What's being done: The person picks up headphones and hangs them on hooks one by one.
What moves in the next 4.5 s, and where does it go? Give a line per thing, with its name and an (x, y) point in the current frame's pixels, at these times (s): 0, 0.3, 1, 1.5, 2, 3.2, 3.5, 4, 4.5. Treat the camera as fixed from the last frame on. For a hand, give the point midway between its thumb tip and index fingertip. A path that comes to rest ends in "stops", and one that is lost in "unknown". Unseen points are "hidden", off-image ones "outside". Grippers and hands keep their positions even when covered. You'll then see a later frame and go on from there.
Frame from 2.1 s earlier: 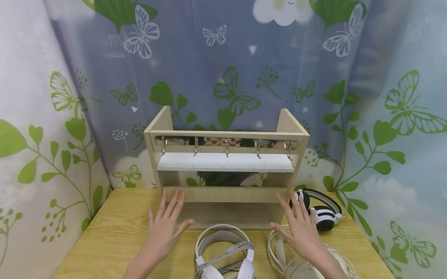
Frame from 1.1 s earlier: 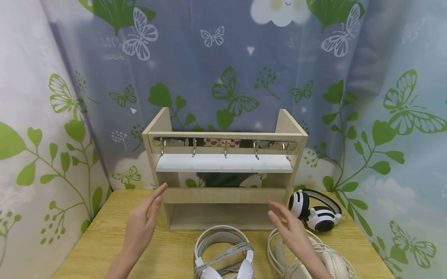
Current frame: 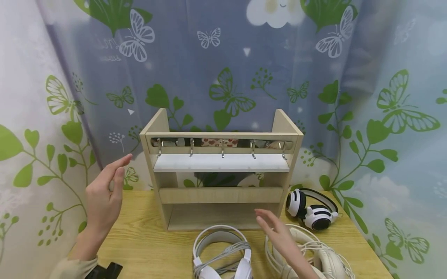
left hand: (132, 161) (138, 152) (152, 142) (157, 141) stops
right hand: (254, 210) (252, 212) (250, 215) (247, 220) (245, 224) (240, 226) (240, 226) (239, 225) (237, 223)

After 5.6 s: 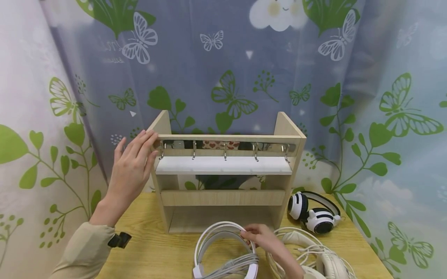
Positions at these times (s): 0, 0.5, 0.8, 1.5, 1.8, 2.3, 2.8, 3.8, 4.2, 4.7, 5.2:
white headphones with gray cable: (226, 263) (226, 263) (228, 262) (228, 253) (229, 249) (228, 246) (228, 244) (222, 236) (218, 233) (212, 230) (205, 225)
right hand: (240, 228) (241, 228) (243, 226) (247, 213) (249, 211) (251, 208) (250, 207) (244, 198) (240, 195) (234, 192) (228, 187)

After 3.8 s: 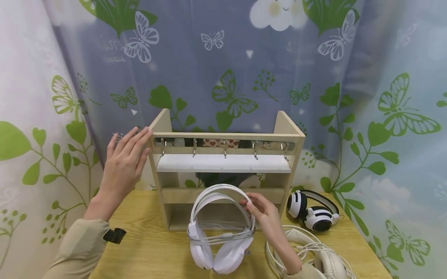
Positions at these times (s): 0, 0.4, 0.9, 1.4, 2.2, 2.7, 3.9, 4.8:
white headphones with gray cable: (221, 232) (218, 230) (212, 227) (205, 222) (196, 217) (189, 213) (178, 207) (173, 205)
right hand: (244, 196) (240, 193) (234, 189) (228, 185) (218, 178) (211, 174) (201, 168) (196, 166)

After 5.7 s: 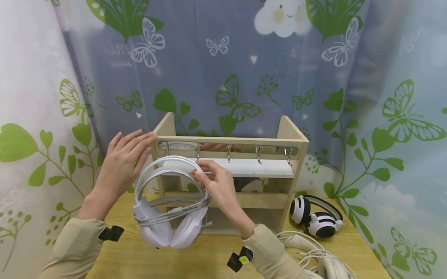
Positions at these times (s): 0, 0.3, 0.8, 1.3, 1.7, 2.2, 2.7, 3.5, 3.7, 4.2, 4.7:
white headphones with gray cable: (172, 206) (172, 205) (172, 202) (171, 199) stops
right hand: (196, 167) (195, 166) (192, 167) (193, 167) (193, 169) (194, 169) (196, 172) (203, 175) (209, 176) (224, 179) (237, 182)

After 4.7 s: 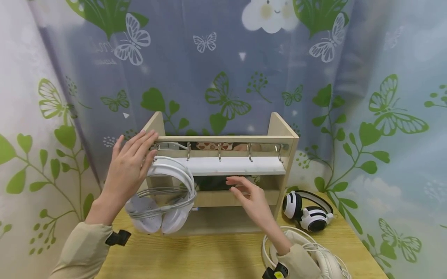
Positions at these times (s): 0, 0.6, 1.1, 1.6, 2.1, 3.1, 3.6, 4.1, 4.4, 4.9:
right hand: (228, 181) (245, 185) (257, 188) (270, 196) (279, 202) (306, 205) (311, 212) (311, 221) (311, 225) (306, 231)

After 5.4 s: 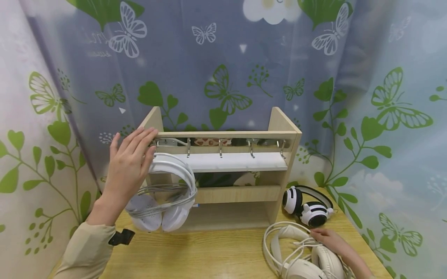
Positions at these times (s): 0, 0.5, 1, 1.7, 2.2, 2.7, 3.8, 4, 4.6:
cream headphones with cream cable: (304, 254) (303, 254) (304, 255) (306, 258) (306, 259) (306, 260) (297, 246) (296, 244) (291, 237)
right hand: (306, 227) (304, 224) (304, 220) (304, 221) (303, 222) (302, 225) (306, 213) (305, 212) (303, 206)

